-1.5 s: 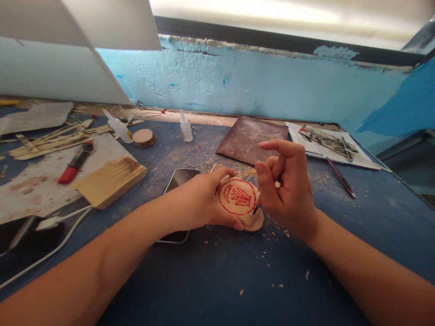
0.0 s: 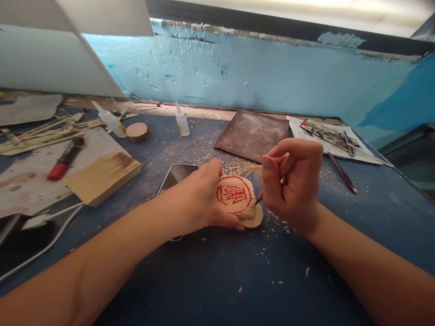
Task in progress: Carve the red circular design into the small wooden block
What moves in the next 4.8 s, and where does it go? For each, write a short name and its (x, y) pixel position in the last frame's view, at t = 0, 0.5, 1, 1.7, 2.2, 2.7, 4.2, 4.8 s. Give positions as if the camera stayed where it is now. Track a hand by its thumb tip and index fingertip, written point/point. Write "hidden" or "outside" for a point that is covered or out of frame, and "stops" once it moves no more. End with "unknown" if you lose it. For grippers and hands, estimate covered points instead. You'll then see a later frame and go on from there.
small wooden block with red circular design: (235, 196) (235, 196) (235, 195) (234, 195) (234, 196) (241, 189) (240, 185) (237, 186)
wooden-handled carving knife: (274, 178) (262, 177) (270, 176) (260, 172) (273, 173) (279, 178) (277, 179) (270, 172)
left hand: (245, 227)/(222, 185) (246, 227)/(222, 184) (245, 227)/(222, 185) (245, 227)/(222, 185) (245, 226)/(222, 185) (248, 212)/(244, 168) (244, 213)/(247, 167) (242, 213)/(244, 166)
right hand: (263, 164)/(268, 157) (256, 158)/(254, 153) (263, 158)/(265, 152) (253, 160)/(252, 153) (262, 156)/(268, 150) (260, 170)/(270, 159) (262, 163)/(277, 155) (255, 162)/(265, 151)

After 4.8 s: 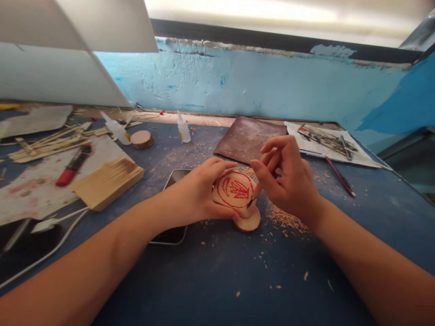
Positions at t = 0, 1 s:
small wooden block with red circular design: (235, 190) (210, 156)
round wooden disc: (247, 219) (239, 201)
left hand: (240, 217)/(241, 170) (225, 147)/(201, 134)
right hand: (251, 167)/(260, 156) (244, 205)/(232, 199)

